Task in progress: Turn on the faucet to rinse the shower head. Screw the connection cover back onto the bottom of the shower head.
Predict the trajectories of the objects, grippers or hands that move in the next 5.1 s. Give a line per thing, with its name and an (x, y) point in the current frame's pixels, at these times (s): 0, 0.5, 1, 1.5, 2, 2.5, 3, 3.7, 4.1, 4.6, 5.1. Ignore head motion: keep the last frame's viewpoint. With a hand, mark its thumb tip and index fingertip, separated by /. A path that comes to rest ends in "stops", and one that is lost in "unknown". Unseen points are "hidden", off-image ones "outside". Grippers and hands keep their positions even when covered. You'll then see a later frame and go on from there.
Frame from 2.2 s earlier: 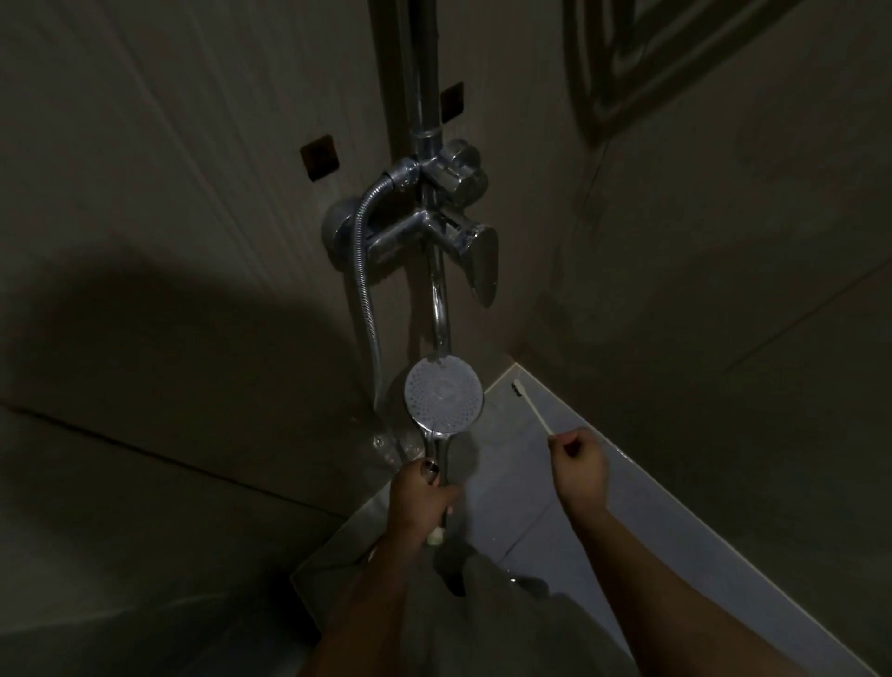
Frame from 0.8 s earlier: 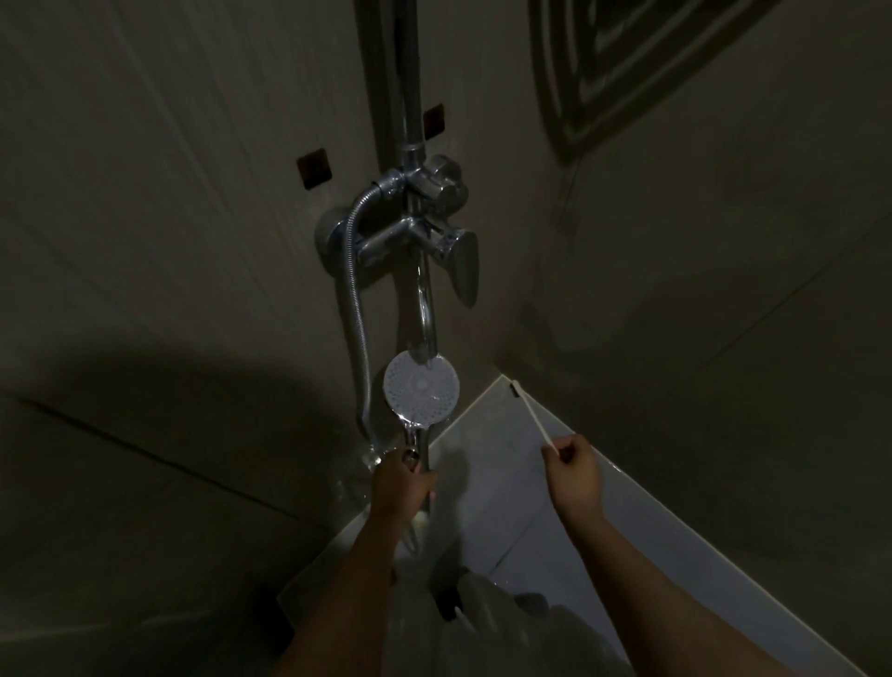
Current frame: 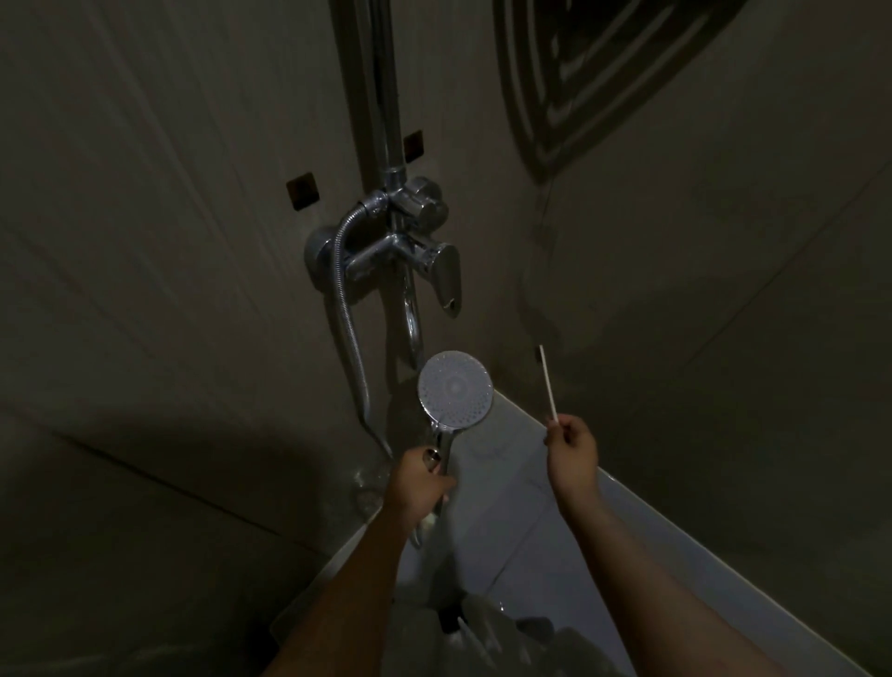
chrome handheld shower head: (454, 396) (507, 340) (519, 312) (506, 308) (535, 304) (848, 317) outside outside outside outside outside
white toothbrush with dark bristles: (549, 387) (573, 332) (496, 279) (479, 277) (584, 291) (810, 411) outside outside outside outside outside
metal shower hose with connector: (365, 416) (359, 423) (365, 407) (359, 411) (372, 423) (486, 491) (675, 556) (609, 496) (539, 484) (499, 452) (472, 440)
left hand: (449, 484)/(448, 475) (486, 438)/(482, 429) (493, 419)/(499, 411) (486, 407)/(495, 400) (520, 409)/(521, 400) (762, 451)/(763, 453) outside outside outside outside outside
right hand: (554, 420)/(543, 422) (566, 369)/(550, 371) (479, 315)/(473, 320) (464, 316)/(460, 317) (569, 328)/(561, 329) (791, 419)/(802, 376) outside outside outside outside outside

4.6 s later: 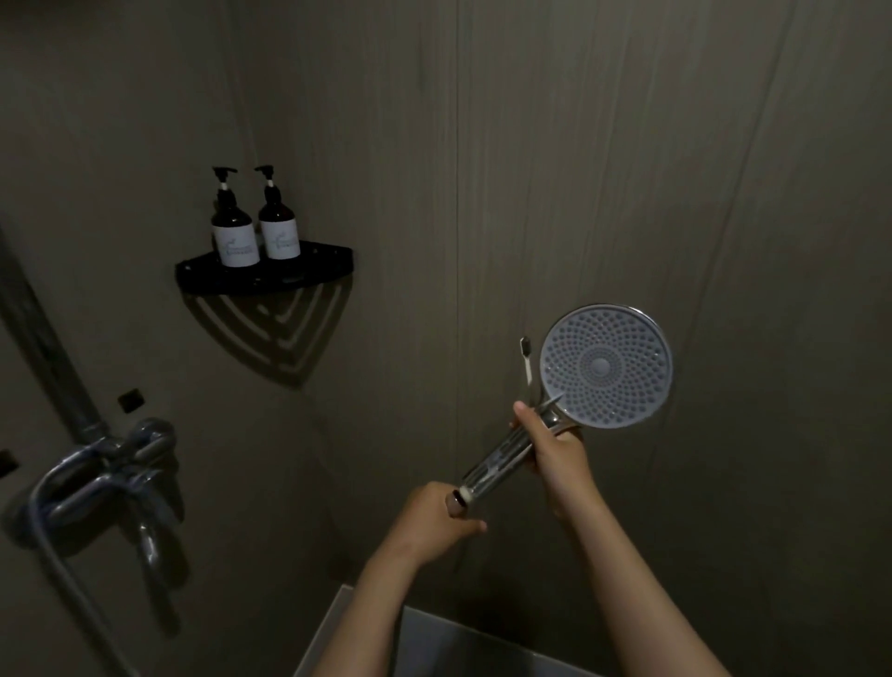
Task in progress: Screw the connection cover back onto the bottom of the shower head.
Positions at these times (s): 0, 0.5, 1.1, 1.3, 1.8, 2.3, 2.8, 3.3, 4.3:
chrome handheld shower head: (596, 375) (601, 398) (606, 410) (616, 428) (626, 460) (637, 463) (632, 452) stops
white toothbrush with dark bristles: (530, 378) (529, 403) (537, 420) (542, 434) (552, 462) stops
metal shower hose with connector: (91, 620) (89, 623) (97, 624) (111, 639) outside outside outside (139, 674) (132, 672)
left hand: (486, 524)/(461, 524) (475, 512)/(466, 515) (462, 518)/(469, 528) (468, 535)/(471, 534) (467, 564)/(467, 550) (472, 574)/(464, 547) (484, 570)/(468, 557) (484, 574)/(471, 549) (477, 561)/(472, 545)
right hand: (514, 407)/(515, 419) (513, 427)/(509, 442) (519, 440)/(516, 457) (522, 454)/(515, 472) (531, 480)/(526, 496) (537, 481)/(531, 496) stops

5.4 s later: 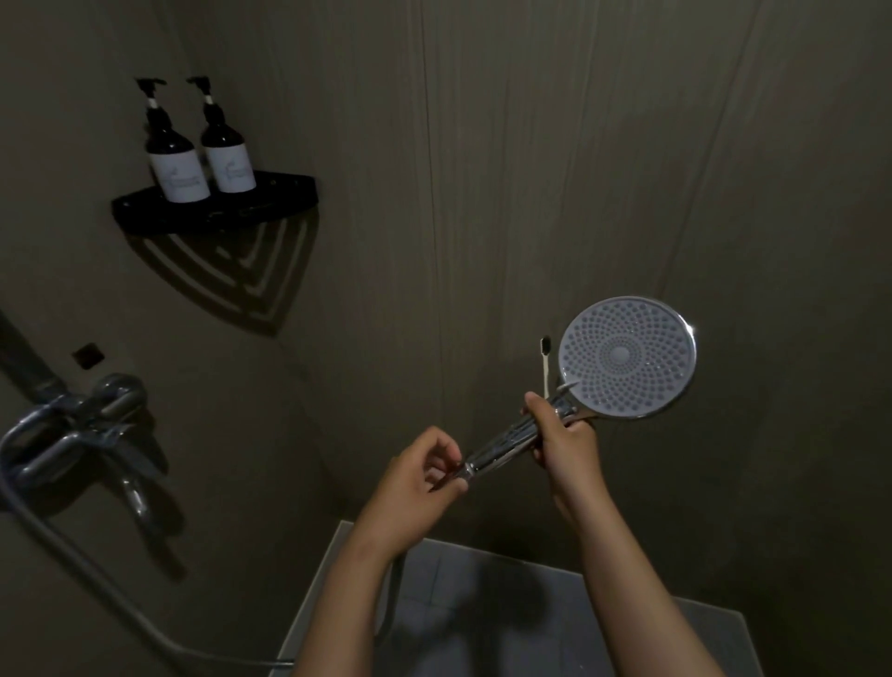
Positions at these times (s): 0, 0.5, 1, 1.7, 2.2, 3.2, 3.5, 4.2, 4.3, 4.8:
chrome handheld shower head: (617, 366) (608, 361) (631, 361) (642, 367) (630, 360) (637, 356) (652, 372) (624, 331) (629, 331) (636, 329)
white toothbrush with dark bristles: (546, 378) (539, 376) (552, 371) (561, 376) (550, 370) (549, 363) (570, 376) (535, 347) (544, 345) (550, 339)
metal shower hose with connector: (159, 638) (161, 634) (159, 647) (163, 649) (162, 661) (169, 656) (163, 676) (171, 654) stops
left hand: (465, 482)/(461, 465) (475, 489)/(465, 463) (457, 461)/(475, 484) (479, 476)/(481, 485) (480, 483)/(487, 509) (476, 479)/(478, 505) (488, 473)/(472, 484) (482, 486)/(482, 514) (489, 482)/(481, 504) (490, 480)/(490, 498)
right hand: (525, 396)/(522, 412) (518, 395)/(515, 408) (533, 387)/(527, 403) (541, 394)/(536, 408) (534, 394)/(529, 407) (536, 381)/(528, 399) (553, 386)/(549, 399) (528, 368)/(520, 388) (532, 369)/(527, 387) (539, 371)/(535, 385)

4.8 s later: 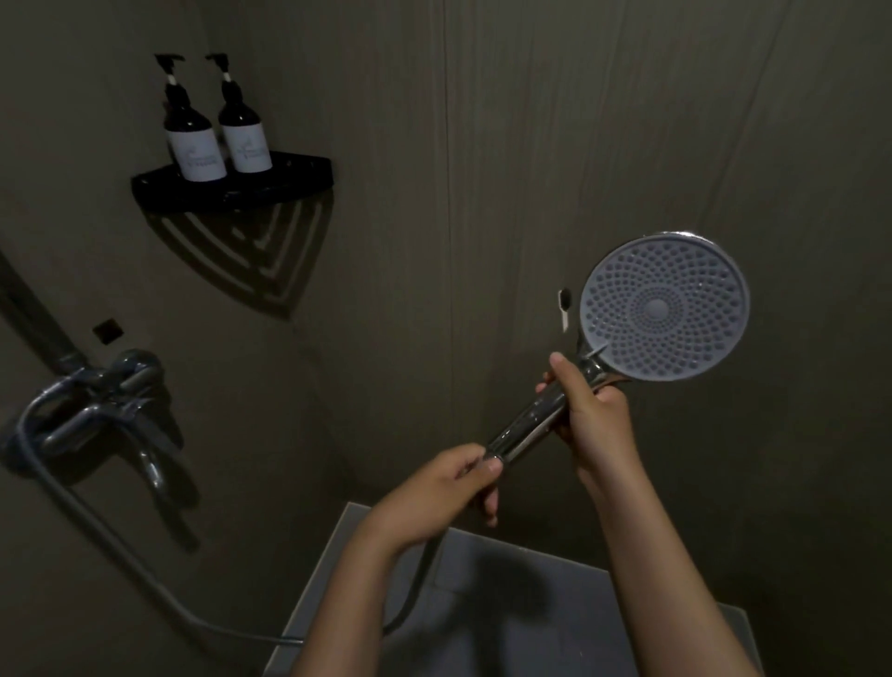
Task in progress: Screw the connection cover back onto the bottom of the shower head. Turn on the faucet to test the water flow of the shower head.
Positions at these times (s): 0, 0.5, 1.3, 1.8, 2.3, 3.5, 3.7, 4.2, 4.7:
chrome handheld shower head: (654, 317) (661, 305) (664, 314) (658, 316) (581, 279) (303, 314) (298, 320) (321, 336) (346, 338)
white toothbrush with dark bristles: (564, 325) (572, 317) (588, 319) (586, 318) (520, 356) (273, 366) (270, 374) (298, 382) (321, 382)
metal shower hose with connector: (190, 618) (190, 610) (208, 608) (243, 615) (232, 640) (158, 595) (153, 592) (171, 583) (179, 583)
left hand: (499, 464)/(499, 482) (519, 454)/(505, 479) (528, 451)/(514, 448) (552, 448)/(529, 428) (533, 439)/(541, 453) (156, 436)/(163, 425) (144, 455)/(150, 447) (158, 421)/(176, 425) (158, 425)/(178, 427)
right hand: (552, 358)/(548, 371) (563, 341)/(557, 359) (568, 352)/(569, 367) (569, 355)/(562, 371) (507, 380)/(522, 390) (263, 398)/(265, 401) (260, 405)/(264, 407) (293, 414)/(300, 419) (317, 416)/(322, 422)

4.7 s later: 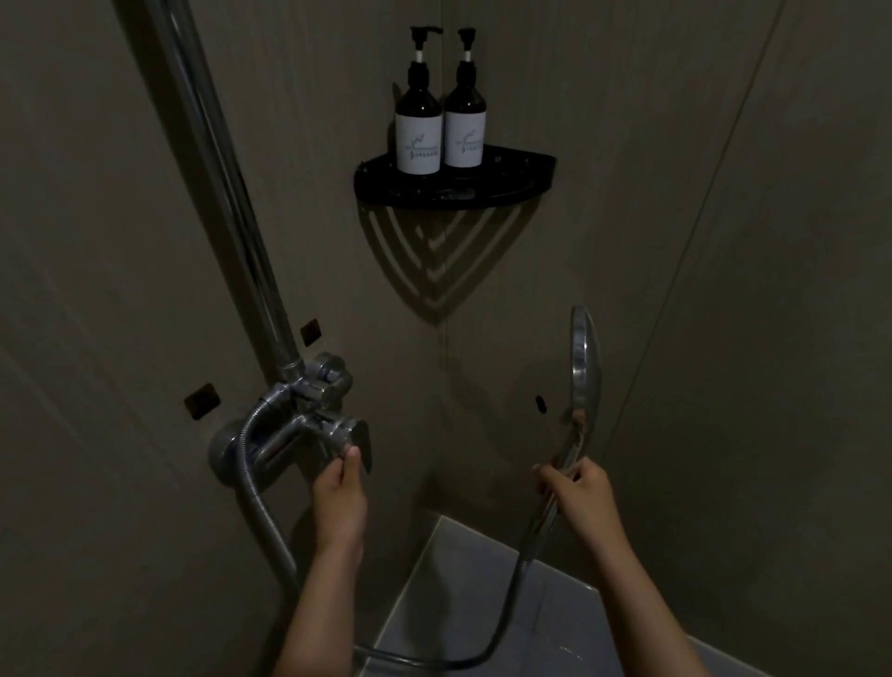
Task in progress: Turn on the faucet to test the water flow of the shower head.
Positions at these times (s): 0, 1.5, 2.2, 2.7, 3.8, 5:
chrome handheld shower head: (584, 380) (651, 384) (657, 381) (652, 380) (597, 377) (596, 381)
white toothbrush with dark bristles: (546, 429) (613, 430) (621, 429) (616, 426) (558, 425) (557, 429)
metal shower hose with connector: (396, 660) (421, 667) (428, 664) (429, 671) outside outside
left hand: (355, 447)/(372, 451) (351, 446)/(360, 442) (346, 450)/(354, 442) (358, 466)/(368, 477) (324, 387)/(341, 371) (320, 378)/(349, 372)
right hand: (537, 468)/(551, 480) (598, 467)/(618, 485) (606, 466)/(618, 482) (601, 464)/(616, 480) (547, 466)/(556, 478) (549, 473)/(568, 486)

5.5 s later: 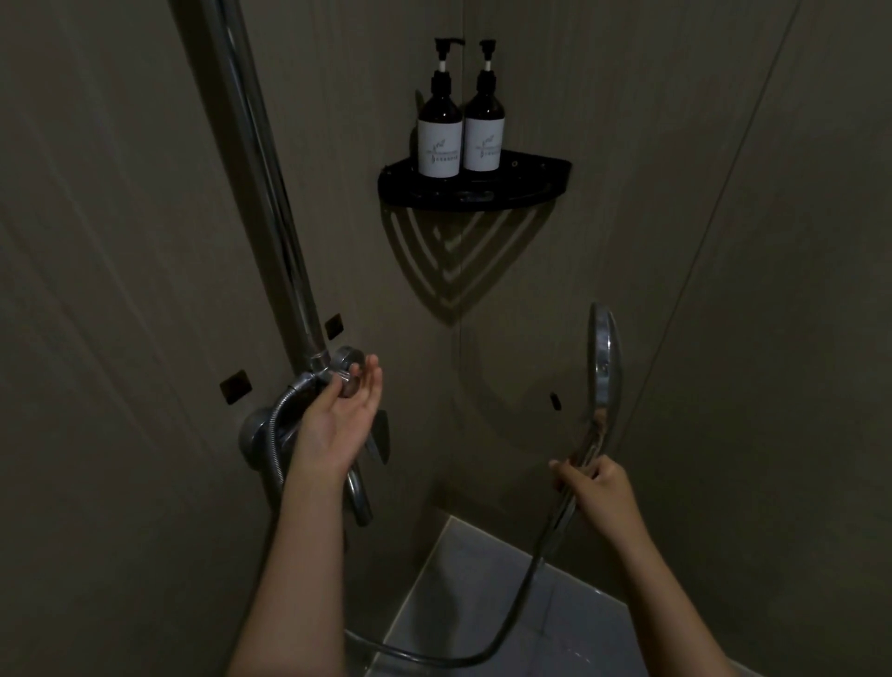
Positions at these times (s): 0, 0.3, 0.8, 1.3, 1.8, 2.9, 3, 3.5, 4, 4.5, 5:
chrome handheld shower head: (604, 377) (596, 379) (587, 385) (597, 390) (587, 387) (612, 402) (617, 408) (630, 413) (634, 411) (634, 413) (648, 414)
white toothbrush with dark bristles: (562, 422) (555, 423) (546, 430) (557, 434) (547, 432) (573, 447) (578, 453) (591, 458) (594, 456) (597, 458) (607, 459)
metal shower hose with connector: (399, 653) (395, 657) (392, 673) (392, 672) (393, 667) (413, 675) (414, 674) outside stops
left hand: (352, 372)/(364, 362) (356, 370)/(360, 372) (349, 375)/(369, 365) (342, 389)/(355, 368) (350, 382)/(352, 369) (376, 465)/(373, 457) (378, 464)/(375, 456) (383, 456)/(378, 453) stops
right hand: (551, 463)/(560, 472) (545, 465)/(553, 475) (537, 473)/(550, 485) (548, 479)/(564, 492) (538, 476)/(554, 489) (558, 491)/(569, 503) (564, 494)/(574, 507) (574, 497)/(592, 516) (576, 494)/(601, 515) (579, 495)/(607, 519) (588, 493)/(617, 517)

